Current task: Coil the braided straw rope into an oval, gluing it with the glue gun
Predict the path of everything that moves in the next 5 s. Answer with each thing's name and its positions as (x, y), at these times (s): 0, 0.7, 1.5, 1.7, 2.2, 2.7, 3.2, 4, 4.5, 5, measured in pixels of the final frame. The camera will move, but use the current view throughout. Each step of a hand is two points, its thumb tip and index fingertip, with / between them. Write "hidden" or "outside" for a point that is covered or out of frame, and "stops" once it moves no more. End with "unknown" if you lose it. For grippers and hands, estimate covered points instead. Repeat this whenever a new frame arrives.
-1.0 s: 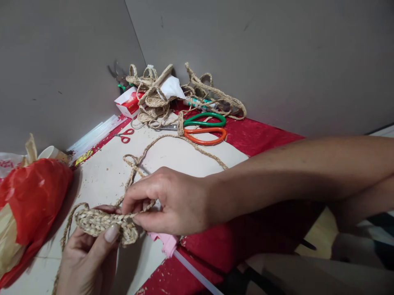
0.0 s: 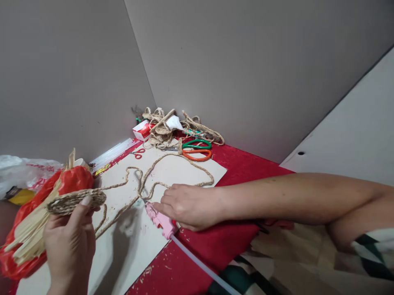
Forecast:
oval coil of braided straw rope: (76, 202) (121, 197) (124, 198) (125, 199) (132, 199) (130, 200) (127, 200) (126, 198) (123, 199) (122, 200)
pink hot glue gun: (162, 221) (167, 186) (168, 190) (168, 191) (167, 191) (168, 191) (169, 192) (169, 192) (169, 194) (168, 198)
left hand: (93, 202)/(81, 197) (123, 196)/(117, 200) (131, 199)/(122, 195) (131, 201)/(122, 198) (137, 199)/(129, 199) (134, 199)/(125, 198) (130, 200)/(121, 196) (128, 199)/(120, 193) (125, 200)/(120, 192) (123, 201)/(121, 194)
right hand: (177, 218)/(153, 206) (168, 197)/(168, 205) unknown

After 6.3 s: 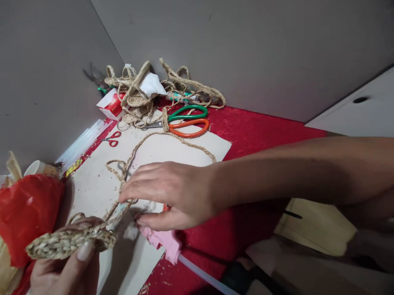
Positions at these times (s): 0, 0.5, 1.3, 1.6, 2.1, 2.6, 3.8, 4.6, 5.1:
oval coil of braided straw rope: (71, 242) (89, 239) (87, 232) (85, 230) (52, 210) (71, 184) (121, 242) (82, 216) (87, 206)
pink hot glue gun: (161, 238) (161, 238) (161, 238) (161, 238) (161, 238) (161, 238) (161, 238) (161, 238) (153, 225)
left hand: (82, 236)/(78, 227) (105, 234)/(94, 226) (100, 223)/(93, 227) (102, 218)/(94, 223) (93, 190)/(59, 188) (108, 159)/(70, 174) (115, 209)/(117, 210) (65, 199)/(60, 197) (66, 194)/(65, 187)
right hand: (139, 219)/(120, 206) (141, 228)/(135, 225) (145, 221)/(138, 220) (141, 226)/(138, 222) (120, 197)/(112, 190) (109, 152)/(91, 131) (135, 205)/(132, 212) (183, 232)/(152, 230) (174, 215)/(156, 212)

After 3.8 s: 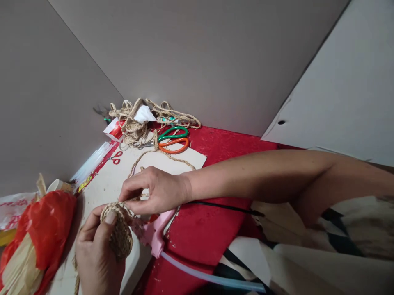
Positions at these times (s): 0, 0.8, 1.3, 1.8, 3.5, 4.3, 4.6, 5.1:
oval coil of braided straw rope: (118, 230) (93, 220) (97, 214) (110, 216) (116, 215) stops
pink hot glue gun: (153, 233) (153, 233) (149, 216) (135, 192) (138, 186) (138, 187) stops
left hand: (115, 209)/(117, 211) (82, 207)/(79, 206) (82, 204)/(81, 199) (105, 203)/(102, 202) (112, 204)/(108, 202) (107, 204)/(107, 199) stops
right hand: (127, 206)/(125, 211) (166, 230)/(143, 229) (160, 216)/(147, 215) (121, 212)/(110, 208) (131, 201)/(144, 195) (132, 203)/(147, 195) (134, 206)/(147, 200) (136, 208)/(150, 196)

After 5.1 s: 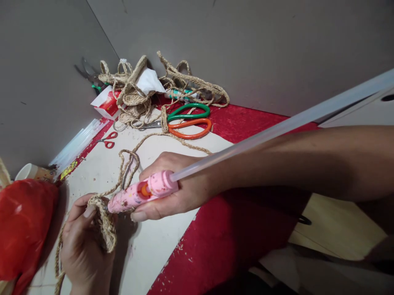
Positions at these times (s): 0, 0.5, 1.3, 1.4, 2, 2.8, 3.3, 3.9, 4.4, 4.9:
oval coil of braided straw rope: (103, 222) (103, 222) (103, 223) (103, 223) (87, 227) (47, 285) (40, 287) (51, 270) (59, 263) (57, 260)
pink hot glue gun: (143, 192) (143, 195) (145, 202) (145, 203) (162, 229) (163, 265) stops
left hand: (89, 208)/(93, 198) (89, 209)/(92, 198) (92, 206)/(95, 199) (92, 206)/(95, 200) (74, 212)/(76, 204) (24, 271)/(11, 255) (26, 260)/(20, 247) (30, 245)/(28, 240) (39, 242)/(33, 239) (37, 246)/(39, 232)
right hand: (140, 224)/(162, 202) (141, 230)/(165, 203) (139, 236)/(165, 209) (141, 238)/(165, 210) (168, 232)/(171, 219) (69, 238)/(51, 235) (66, 247)/(63, 247) (91, 243)/(81, 251) (92, 247)/(91, 252) (96, 245)/(74, 245)

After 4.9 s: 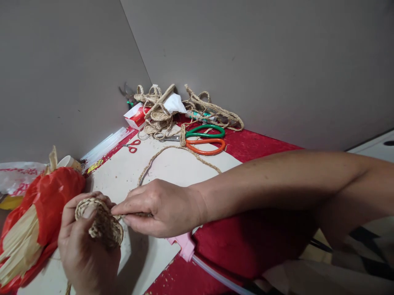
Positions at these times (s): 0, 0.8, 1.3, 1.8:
oval coil of braided straw rope: (101, 221) (100, 225) (108, 224) (113, 199)
left hand: (90, 208)/(92, 199) (75, 211)/(90, 197) (99, 208)/(100, 197) (113, 193)/(114, 183)
right hand: (127, 218)/(110, 216) (125, 231)/(116, 231) (123, 229)/(121, 224) (124, 205)/(125, 197)

